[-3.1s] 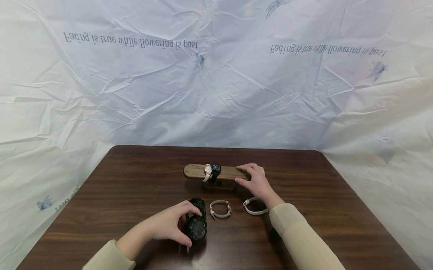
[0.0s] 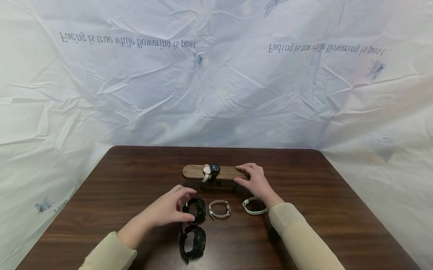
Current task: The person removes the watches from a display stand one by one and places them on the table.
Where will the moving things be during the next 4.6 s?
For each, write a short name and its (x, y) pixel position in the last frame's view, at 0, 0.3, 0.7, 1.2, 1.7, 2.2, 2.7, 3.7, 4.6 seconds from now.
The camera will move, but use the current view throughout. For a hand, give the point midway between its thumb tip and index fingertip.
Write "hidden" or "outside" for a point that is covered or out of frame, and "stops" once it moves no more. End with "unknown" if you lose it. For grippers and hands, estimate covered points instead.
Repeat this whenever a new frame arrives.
left hand: (196, 207) (194, 199) (194, 183) (194, 177) (194, 174) (198, 173) (204, 174) stops

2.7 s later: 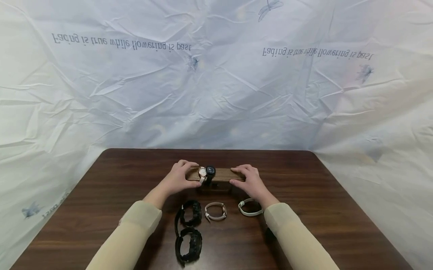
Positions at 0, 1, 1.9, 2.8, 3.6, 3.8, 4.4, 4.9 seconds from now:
rose gold watch with white strap: (202, 173) (203, 173) (199, 173) (188, 173) stops
left hand: (200, 176) (204, 175) (201, 176) (191, 175) stops

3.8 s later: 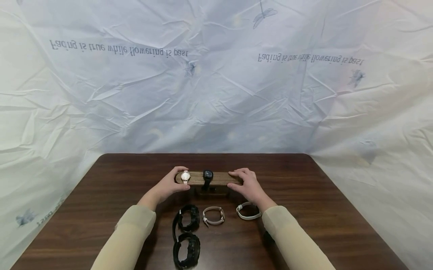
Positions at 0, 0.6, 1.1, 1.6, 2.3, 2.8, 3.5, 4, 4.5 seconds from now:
rose gold watch with white strap: (185, 177) (183, 176) (183, 177) (175, 174) (173, 178) (177, 184) (184, 187) (190, 189) (196, 191)
left hand: (188, 179) (185, 180) (185, 179) (179, 176) (177, 180) (181, 186) (187, 190) (193, 193) (199, 195)

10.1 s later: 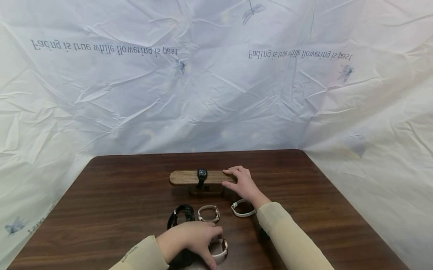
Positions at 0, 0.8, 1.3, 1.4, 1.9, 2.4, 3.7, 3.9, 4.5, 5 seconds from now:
left hand: (220, 256) (223, 250) (221, 236) (221, 234) (217, 222) (213, 206) (198, 176) (200, 176) (204, 175) (204, 178)

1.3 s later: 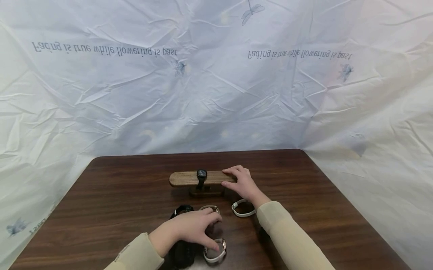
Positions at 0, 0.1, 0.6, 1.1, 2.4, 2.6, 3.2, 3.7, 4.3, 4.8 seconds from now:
small square black watch: (202, 175) (202, 175) (202, 175) (202, 175) (202, 175) (202, 175) (202, 174) (201, 174) (196, 175) (187, 176)
left hand: (221, 236) (221, 234) (217, 222) (214, 206) (199, 177) (200, 176) (204, 176) (204, 178) (199, 179) (190, 179)

